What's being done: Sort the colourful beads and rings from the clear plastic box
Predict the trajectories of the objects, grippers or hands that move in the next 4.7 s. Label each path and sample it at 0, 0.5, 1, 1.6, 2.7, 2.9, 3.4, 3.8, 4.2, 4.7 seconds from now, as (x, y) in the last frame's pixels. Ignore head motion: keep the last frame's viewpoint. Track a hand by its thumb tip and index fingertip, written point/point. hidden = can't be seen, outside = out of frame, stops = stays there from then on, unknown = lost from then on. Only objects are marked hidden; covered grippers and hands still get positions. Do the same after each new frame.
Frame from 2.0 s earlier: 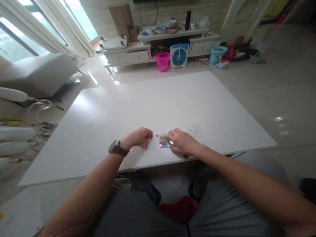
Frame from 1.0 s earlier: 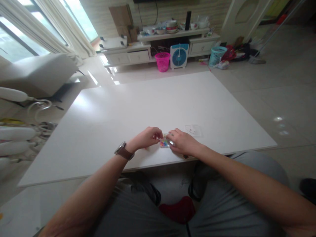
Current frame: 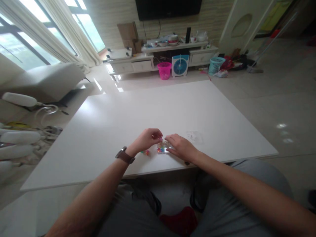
red bead ring: (147, 151) (147, 151) (147, 151) hidden hidden hidden hidden hidden hidden (152, 142)
left hand: (162, 140)/(162, 139) (165, 143)/(165, 139) (156, 140)/(159, 140) (161, 152)/(167, 138) (161, 152)/(164, 143) (162, 152)/(164, 143) (160, 154)/(164, 140) (151, 154)/(153, 146) (146, 150)/(152, 150) (148, 145)/(153, 145)
right hand: (167, 150)/(164, 142) (167, 146)/(166, 146) (169, 148)/(170, 149) (167, 151)/(168, 149) (170, 155)/(172, 155) (171, 155)/(173, 154) (172, 152)/(174, 152) stops

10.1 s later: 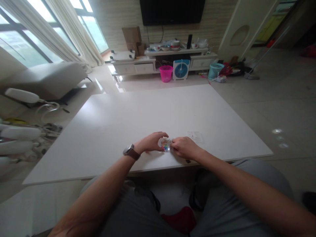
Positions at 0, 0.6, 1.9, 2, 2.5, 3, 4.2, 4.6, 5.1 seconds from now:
orange bead ring: (147, 151) (147, 151) hidden hidden hidden hidden (148, 152) (164, 143) hidden
left hand: (164, 149)/(168, 138) (145, 151)/(149, 147) (164, 152)/(167, 140) (164, 152)/(166, 141) (164, 151)/(166, 142) (164, 151)/(166, 141) (146, 150)/(149, 150) (164, 143)/(165, 145) (166, 146)/(169, 147)

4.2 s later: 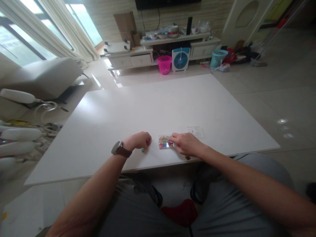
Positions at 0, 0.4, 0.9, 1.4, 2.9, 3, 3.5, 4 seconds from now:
orange bead ring: (146, 149) (162, 140) hidden hidden hidden hidden hidden hidden
left hand: (144, 147)/(148, 147) (163, 140)/(164, 141) (165, 142)/(168, 144) (163, 141)/(164, 142) stops

